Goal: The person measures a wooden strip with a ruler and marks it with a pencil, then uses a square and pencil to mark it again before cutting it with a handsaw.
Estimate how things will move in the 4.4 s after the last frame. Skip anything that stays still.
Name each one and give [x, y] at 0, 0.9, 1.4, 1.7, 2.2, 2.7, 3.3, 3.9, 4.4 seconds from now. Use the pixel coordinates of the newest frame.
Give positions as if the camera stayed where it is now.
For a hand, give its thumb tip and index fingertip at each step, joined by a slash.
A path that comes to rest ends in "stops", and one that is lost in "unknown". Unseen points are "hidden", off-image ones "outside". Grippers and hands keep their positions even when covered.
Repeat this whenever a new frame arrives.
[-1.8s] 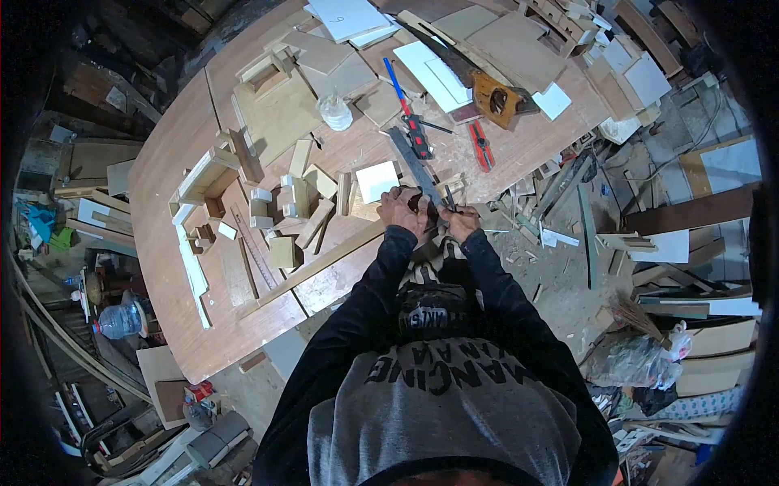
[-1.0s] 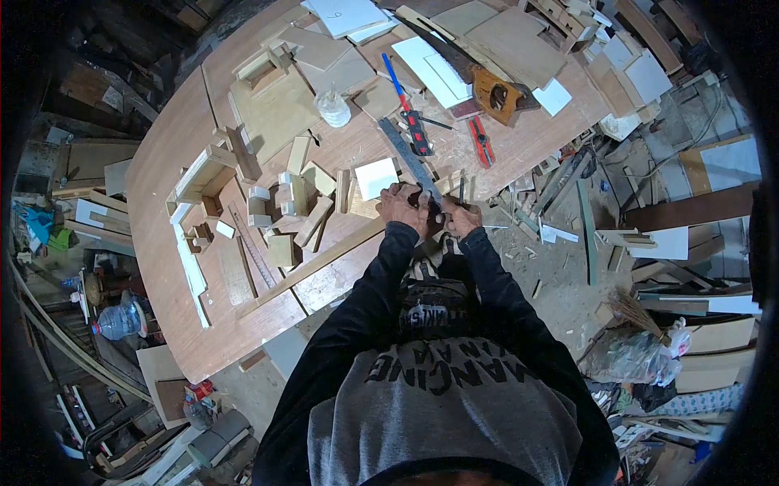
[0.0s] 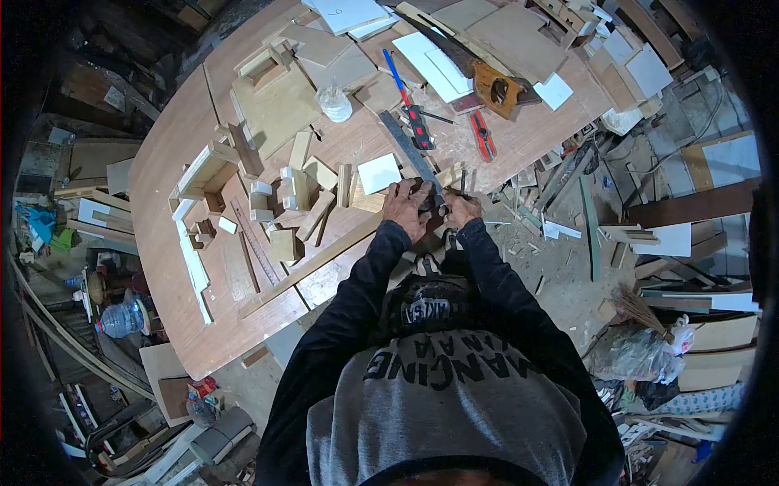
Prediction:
dark pencil: [459, 194] [483, 185] [478, 183] [476, 183] [475, 184] [475, 188] [478, 140] [440, 114] [442, 126]
right hand: [445, 194]/[446, 198] [477, 178]/[479, 183] [461, 179]/[464, 176] [459, 180]/[462, 178] [456, 185]/[460, 183] [461, 182]/[463, 180] [479, 148]/[484, 148] [466, 130]/[470, 122] [481, 108]/[472, 107]

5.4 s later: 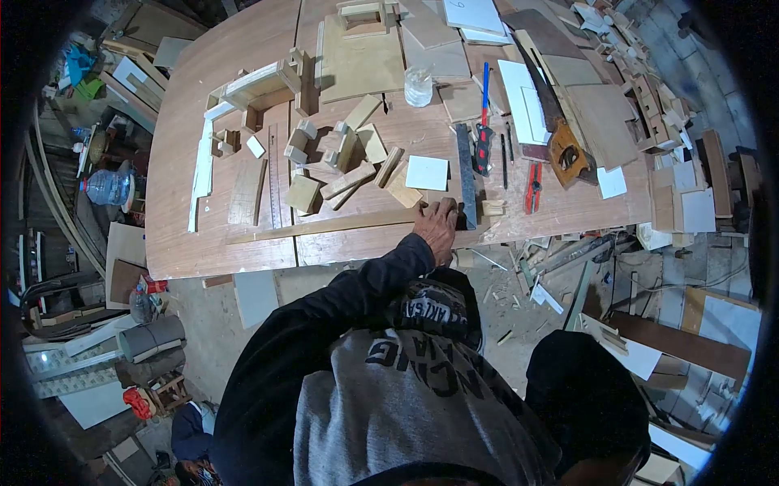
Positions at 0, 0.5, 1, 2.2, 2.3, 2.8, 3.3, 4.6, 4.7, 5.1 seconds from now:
metal try square: [466, 176] [461, 139] [466, 112] stops
dark pencil: [504, 160] [504, 160] [504, 160] [504, 160] [504, 160] [504, 160] [516, 171] stops
handsaw with orange wooden handle: [559, 126] [559, 126] [559, 126] [557, 121] [557, 121] [595, 170] [592, 205] [508, 282] stops
long wooden strip: [363, 220] [363, 220] [363, 220] [379, 219] [381, 218] [367, 221] [367, 221] [370, 214] stops
red and black tool with blue shaft: [483, 125] [483, 125] [483, 125] [483, 125] [483, 125] [483, 125] [499, 115] stops
left hand: [449, 234]/[450, 214] [441, 188]/[444, 172] [445, 157]/[450, 141] [462, 215]/[459, 191] [467, 208]/[465, 185] [479, 173]/[478, 148] [504, 158]/[502, 134] [464, 221]/[474, 194] [464, 222]/[473, 196] [480, 204]/[477, 190]
right hand: [579, 378]/[567, 354] [606, 453]/[605, 443] [620, 462]/[623, 462] [571, 151]/[577, 150] [575, 143]/[578, 143] [606, 218]/[603, 213] [599, 267]/[601, 254] [515, 334]/[521, 323] [515, 334]/[522, 322] [508, 336]/[521, 319]

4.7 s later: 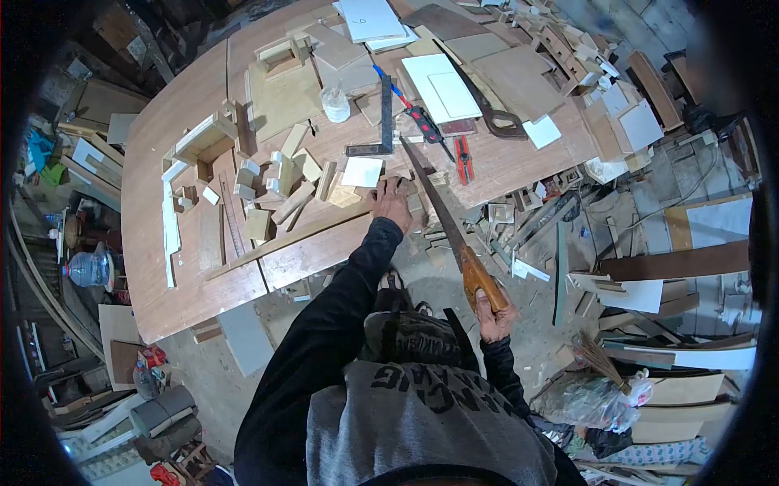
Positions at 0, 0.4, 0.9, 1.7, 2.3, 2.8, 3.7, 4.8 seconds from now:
handsaw with orange wooden handle: [461, 247] [458, 250] [463, 261] [464, 267] [464, 269] [460, 257] [464, 260] [478, 251]
left hand: [404, 208]/[405, 182] [415, 188]/[409, 177] [412, 183]/[409, 177] [410, 187]/[408, 176] [407, 187]/[406, 178] [408, 188]/[405, 175] [407, 185]/[405, 174] [410, 203]/[403, 182]
right hand: [482, 293]/[486, 281] [473, 296]/[482, 277] [475, 310]/[484, 293] [474, 319]/[485, 298] [477, 320]/[486, 300] [474, 309]/[484, 288] [479, 307]/[487, 287] [490, 303]/[499, 286]

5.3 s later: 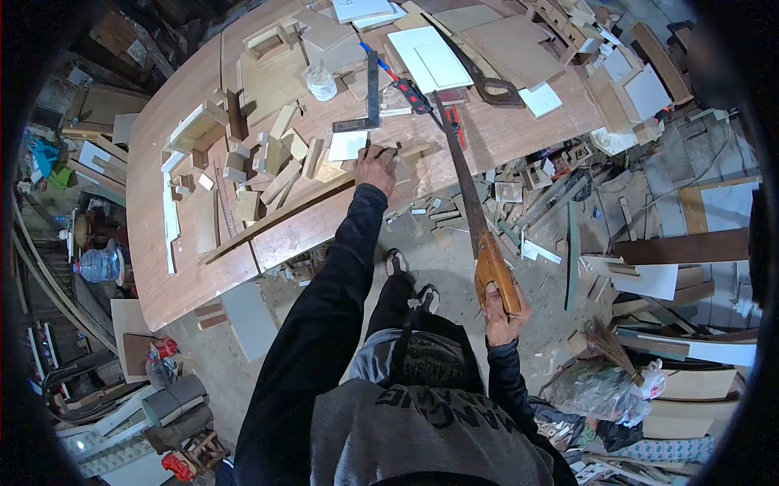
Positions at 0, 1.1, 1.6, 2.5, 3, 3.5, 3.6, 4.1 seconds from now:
handsaw with orange wooden handle: [480, 230] [449, 233] [443, 239] [449, 255] [446, 248] [440, 233] [445, 248] [447, 250]
right hand: [492, 287]/[502, 272] [467, 287]/[477, 267] [454, 295]/[467, 272] [459, 309]/[471, 288] [458, 301]/[470, 277] [459, 293]/[468, 267] [463, 301]/[471, 274] [463, 302]/[471, 277]

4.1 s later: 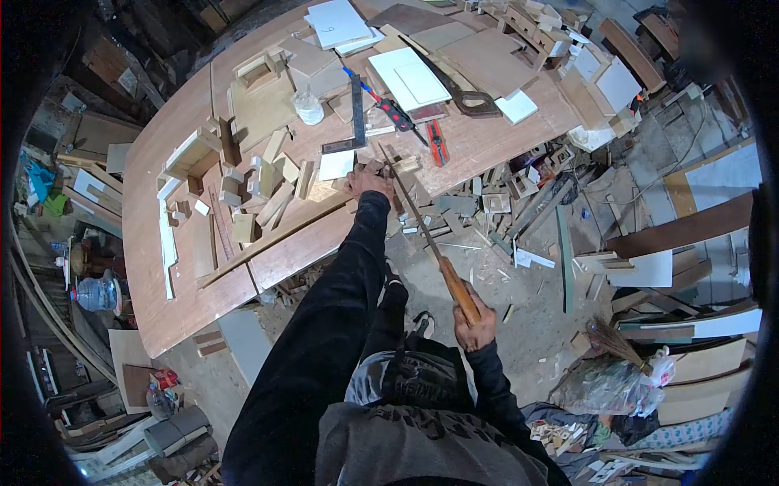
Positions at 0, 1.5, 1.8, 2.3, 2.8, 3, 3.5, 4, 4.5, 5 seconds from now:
handsaw with orange wooden handle: [438, 254] [438, 254] [435, 248] [434, 248] [424, 224] [440, 228] [440, 245] stops
right hand: [459, 302]/[464, 277] [459, 302]/[465, 275] [457, 299]/[464, 271] [457, 298]/[462, 268] [451, 277]/[454, 249] [458, 284]/[466, 260] [460, 298]/[467, 275] [460, 301]/[467, 278] [460, 297]/[467, 273] [460, 291]/[464, 266]

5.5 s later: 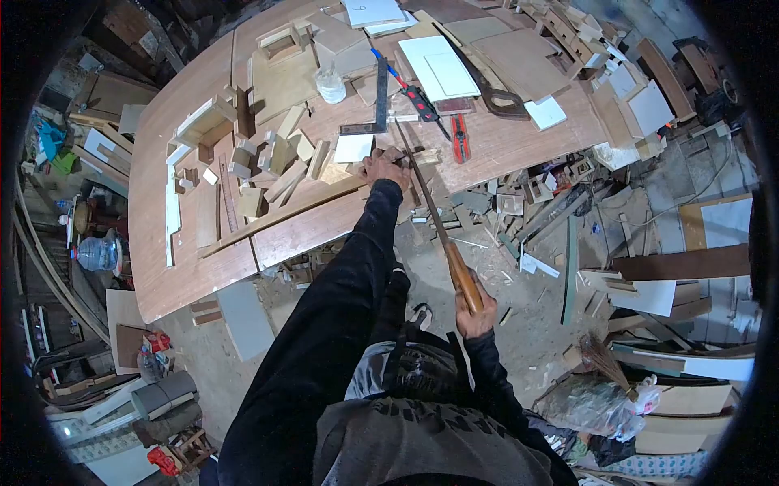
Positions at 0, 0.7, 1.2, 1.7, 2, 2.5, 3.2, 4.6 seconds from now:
handsaw with orange wooden handle: [444, 238] [443, 241] [450, 258] [445, 244] [434, 217] [435, 219] [439, 230] [442, 242]
right hand: [463, 288]/[469, 262] [461, 295]/[469, 270] [462, 303]/[471, 278] [460, 292]/[468, 268] [450, 271]/[458, 245] [447, 271]/[457, 247] [456, 282]/[463, 258] [453, 300]/[464, 273]

